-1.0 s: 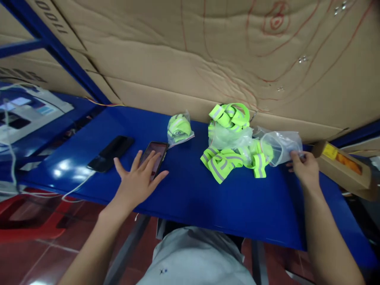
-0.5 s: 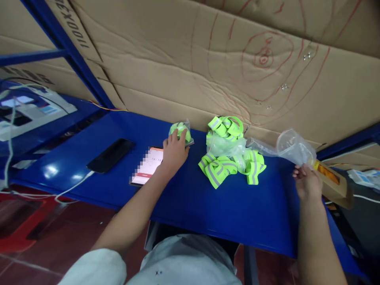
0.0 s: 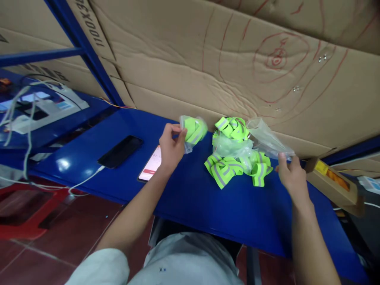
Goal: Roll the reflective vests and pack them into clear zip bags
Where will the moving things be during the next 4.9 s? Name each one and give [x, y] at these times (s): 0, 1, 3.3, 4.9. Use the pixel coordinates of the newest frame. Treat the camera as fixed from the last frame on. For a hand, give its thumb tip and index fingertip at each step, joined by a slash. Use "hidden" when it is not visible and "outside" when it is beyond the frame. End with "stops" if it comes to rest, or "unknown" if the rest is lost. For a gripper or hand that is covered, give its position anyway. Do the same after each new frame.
neon green reflective strap vest: [194, 130] [239, 167] [226, 141] [224, 152]
clear zip bag: [192, 133] [237, 178] [212, 134] [165, 134]
clear zip bag: [233, 149] [233, 149] [274, 159] [197, 125]
clear zip bag: [297, 153] [277, 153] stops
left hand: [187, 131]/[182, 134] [240, 178]/[229, 176] [218, 135]/[210, 138] [187, 143]/[191, 131]

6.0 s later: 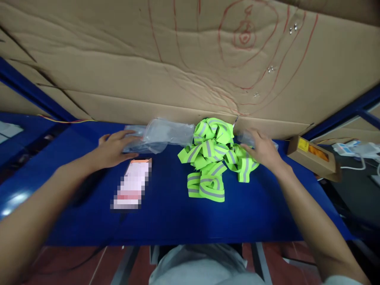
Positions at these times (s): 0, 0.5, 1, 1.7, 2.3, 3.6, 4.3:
neon green reflective strap vest: [245, 162] [245, 162] [242, 166] [233, 164] stops
clear zip bag: [142, 139] [118, 142] stops
clear zip bag: [255, 141] [176, 128] [158, 136] stops
left hand: [139, 150]/[140, 140] [186, 194]/[191, 178] [211, 157]/[215, 141] [202, 163]/[206, 153] [203, 162]/[207, 153] [205, 163]/[209, 153] [207, 164]/[210, 150]
right hand: [240, 142]/[239, 132] [171, 151]/[164, 144] [239, 152]/[237, 142] [223, 138]/[226, 145] [222, 135]/[222, 141] [221, 129]/[222, 136] [232, 143]/[227, 142]

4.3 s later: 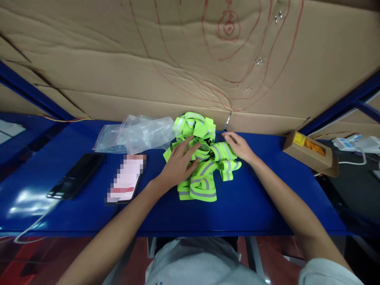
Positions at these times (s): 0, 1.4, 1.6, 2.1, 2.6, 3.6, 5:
neon green reflective strap vest: [199, 184] [215, 166] [219, 172] [232, 179] [233, 184] [240, 163] [218, 198]
neon green reflective strap vest: [190, 150] [197, 147] [199, 152] [197, 154] stops
neon green reflective strap vest: [226, 160] [235, 146] [238, 147] [231, 144] [237, 139] stops
left hand: [199, 159]/[202, 145] [200, 171]/[204, 152] [201, 169]/[212, 154] [224, 188]/[227, 169] [219, 181]/[223, 167] [226, 190]/[227, 161] [115, 136]/[117, 127]
right hand: [225, 138]/[221, 137] [237, 146]/[237, 141] [241, 145]/[248, 136] [249, 144]/[247, 133] [225, 166]/[219, 151] [260, 150]/[255, 144] [220, 178]/[220, 158]

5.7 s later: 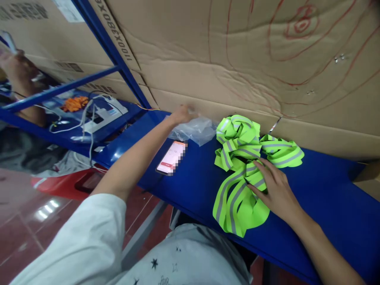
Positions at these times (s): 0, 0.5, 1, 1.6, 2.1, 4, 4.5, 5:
neon green reflective strap vest: [240, 199] [231, 206] [242, 198] [256, 204] [240, 229] hidden hidden [227, 186]
left hand: [200, 116]/[193, 109] [261, 191]/[272, 152] [255, 170]/[252, 160] [254, 173]/[258, 152] [261, 194]/[269, 172] unknown
right hand: [250, 184]/[254, 162] [269, 170]/[265, 166] [294, 175]/[290, 152] [283, 176]/[281, 180] [264, 181]/[266, 183] unknown

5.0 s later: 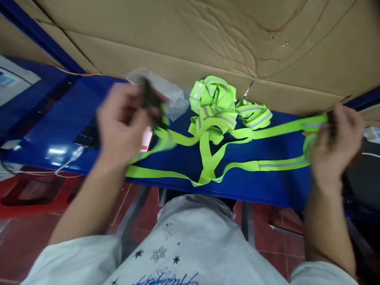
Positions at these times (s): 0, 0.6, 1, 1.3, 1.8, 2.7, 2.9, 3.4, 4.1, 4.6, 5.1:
neon green reflective strap vest: [211, 154] [212, 162] [210, 163] [210, 163] [210, 163] [217, 154] [219, 147] [225, 141] [222, 130] [226, 131] [227, 129]
left hand: [160, 109]/[151, 97] [229, 143]/[226, 135] [228, 145]/[226, 138] [228, 144]/[227, 136] [226, 143]/[225, 135] [257, 122]/[269, 74] [261, 101]/[262, 72] [245, 118]/[244, 97] [240, 90]/[237, 88] [249, 98]/[248, 86] [254, 92]/[250, 89]
right hand: [319, 125]/[334, 105] [246, 138]/[235, 119] [242, 142]/[231, 123] [250, 138]/[239, 118] [229, 149]/[231, 125] [252, 138]/[261, 55] [236, 134]/[240, 68] [255, 80]/[257, 72] [248, 91]/[245, 86] [255, 83]/[245, 86] [252, 83]/[236, 87]

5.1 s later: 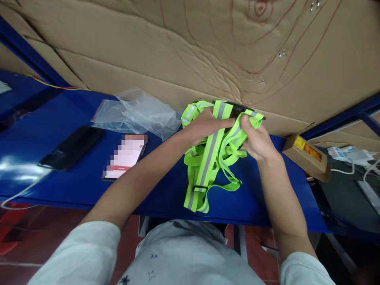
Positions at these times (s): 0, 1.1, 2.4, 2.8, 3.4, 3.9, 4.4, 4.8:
neon green reflective strap vest: [218, 152] [217, 158] [216, 163] [224, 161] [220, 162] [219, 163] [231, 157] [236, 157]
left hand: [242, 121]/[238, 118] [245, 137]/[243, 134] [242, 151]/[242, 143] [246, 164]/[251, 168] [244, 167]/[249, 169] [244, 157]/[247, 153] [252, 152]/[261, 161] [247, 180]/[250, 166]
right hand: [240, 116]/[226, 115] [240, 120]/[243, 106] [228, 131]/[228, 124] [250, 116]/[246, 134] [244, 119]/[241, 129] [227, 140]/[229, 129] [248, 120]/[253, 125] [257, 119]/[259, 118]

